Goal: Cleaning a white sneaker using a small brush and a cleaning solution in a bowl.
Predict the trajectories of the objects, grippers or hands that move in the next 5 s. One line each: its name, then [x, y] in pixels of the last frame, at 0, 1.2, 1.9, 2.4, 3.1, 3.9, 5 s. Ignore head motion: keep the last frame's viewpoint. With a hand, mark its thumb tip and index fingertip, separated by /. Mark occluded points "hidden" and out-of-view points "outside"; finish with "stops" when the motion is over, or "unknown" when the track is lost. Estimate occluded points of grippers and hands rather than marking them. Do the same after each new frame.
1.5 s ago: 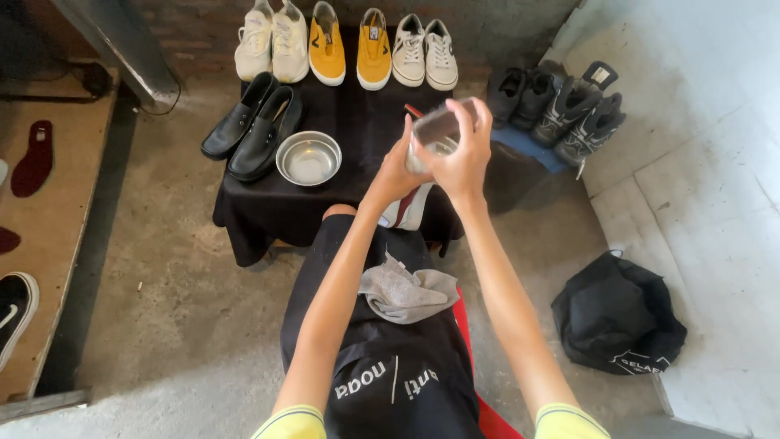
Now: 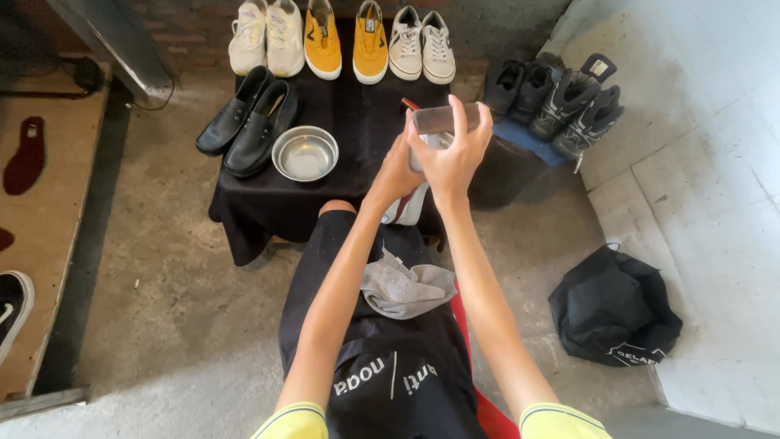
dark brown shoe brush: [446, 118] [450, 165] [450, 131] [434, 118] [433, 151] [440, 143] [445, 157]
right hand: [412, 123]/[451, 99] [421, 169]/[455, 149] [417, 135]/[453, 114] [420, 152]/[429, 100] [430, 185]/[408, 139] [434, 177]/[418, 126] [442, 189]/[424, 142]

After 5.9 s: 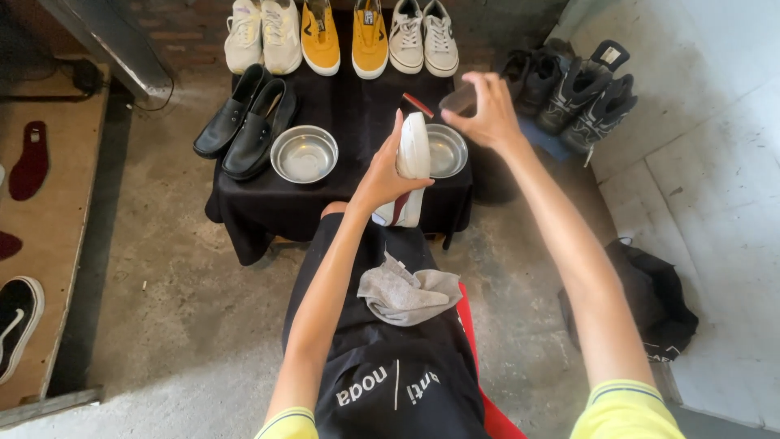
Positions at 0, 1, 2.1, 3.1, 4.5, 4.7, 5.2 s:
dark brown shoe brush: [459, 101] [444, 136] [455, 142] [437, 131] [451, 141] [445, 151] [433, 139]
left hand: [432, 183]/[397, 110] [432, 176]/[395, 104] [423, 166]/[392, 106] [434, 177]/[411, 110] [444, 176]/[425, 102] [443, 173]/[425, 98] [423, 162]/[399, 97]
right hand: [440, 112]/[463, 78] [422, 137]/[453, 126] [434, 153]/[462, 126] [433, 163]/[423, 116] [446, 177]/[438, 124] [441, 183]/[426, 138] [434, 174]/[421, 125]

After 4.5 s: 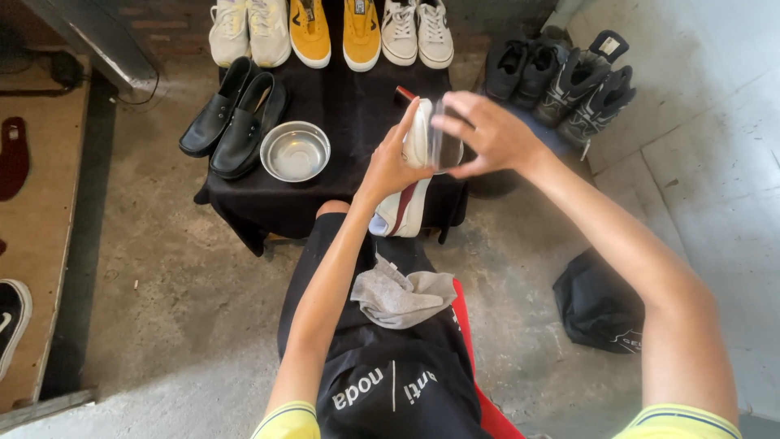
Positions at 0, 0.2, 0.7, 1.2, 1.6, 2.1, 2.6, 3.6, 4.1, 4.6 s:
white sneaker with maroon stripe: [407, 171] [405, 170] [396, 167] [403, 169] [401, 167] [394, 166] [397, 168] [393, 167] [388, 166] [384, 165]
dark brown shoe brush: [446, 137] [439, 147] [428, 134] [431, 98] [432, 117] [426, 141] [430, 133] [429, 145] [423, 219] [419, 201]
left hand: [438, 173]/[418, 95] [438, 169]/[418, 91] [417, 157]/[391, 90] [430, 162]/[407, 94] [429, 161]/[400, 88] [417, 158]/[388, 88] [428, 162]/[398, 90] [415, 158]/[385, 93] [410, 151]/[376, 96] [404, 146]/[366, 93]
right hand: [441, 173]/[432, 119] [436, 179]/[420, 133] [428, 170]/[414, 119] [412, 123]/[431, 68] [409, 139]/[434, 96] [403, 155]/[431, 122] [407, 144]/[438, 109] [405, 155]/[432, 122] [405, 236]/[421, 200] [398, 215]/[420, 180]

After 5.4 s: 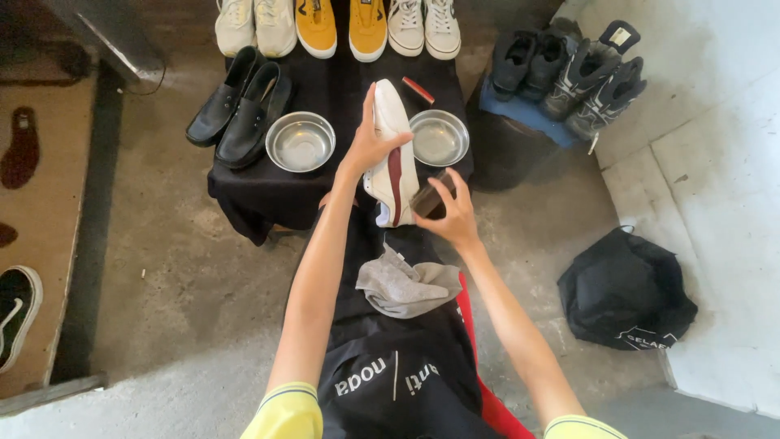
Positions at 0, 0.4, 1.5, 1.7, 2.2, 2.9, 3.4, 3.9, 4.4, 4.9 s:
dark brown shoe brush: [431, 195] [427, 211] [431, 155] [433, 173] [428, 179] [432, 209] [428, 213] [426, 186] [423, 174] [431, 167]
right hand: [412, 211]/[431, 179] [413, 232]/[414, 198] [407, 159]/[438, 141] [406, 178]/[435, 157] [404, 182]/[432, 163] [407, 219]/[430, 194] [405, 220]/[428, 196] [399, 192]/[425, 170] [394, 182]/[420, 159] [405, 174]/[432, 155]

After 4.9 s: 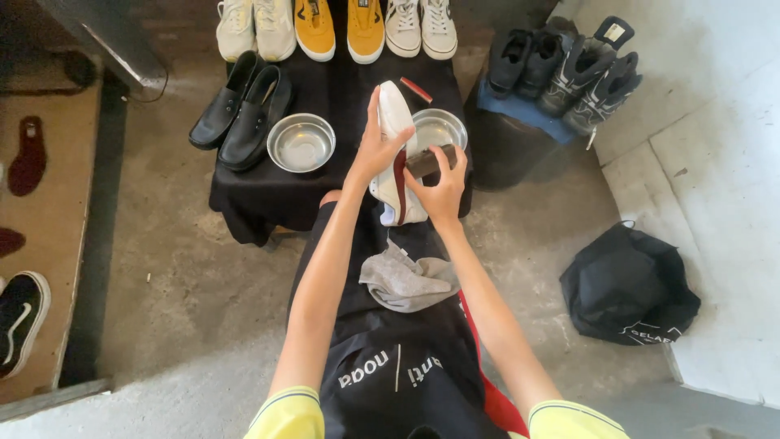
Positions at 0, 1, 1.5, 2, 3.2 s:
dark brown shoe brush: [430, 161] [429, 213] [432, 132] [434, 143] [424, 154]
left hand: [416, 125]/[377, 84] [400, 120]/[364, 81] [415, 124]/[378, 81] [418, 127]/[381, 81] [403, 125]/[370, 86]
right hand: [405, 168]/[431, 149] [416, 230]/[418, 207] [408, 145]/[437, 118] [408, 154]/[438, 129] [399, 164]/[421, 138]

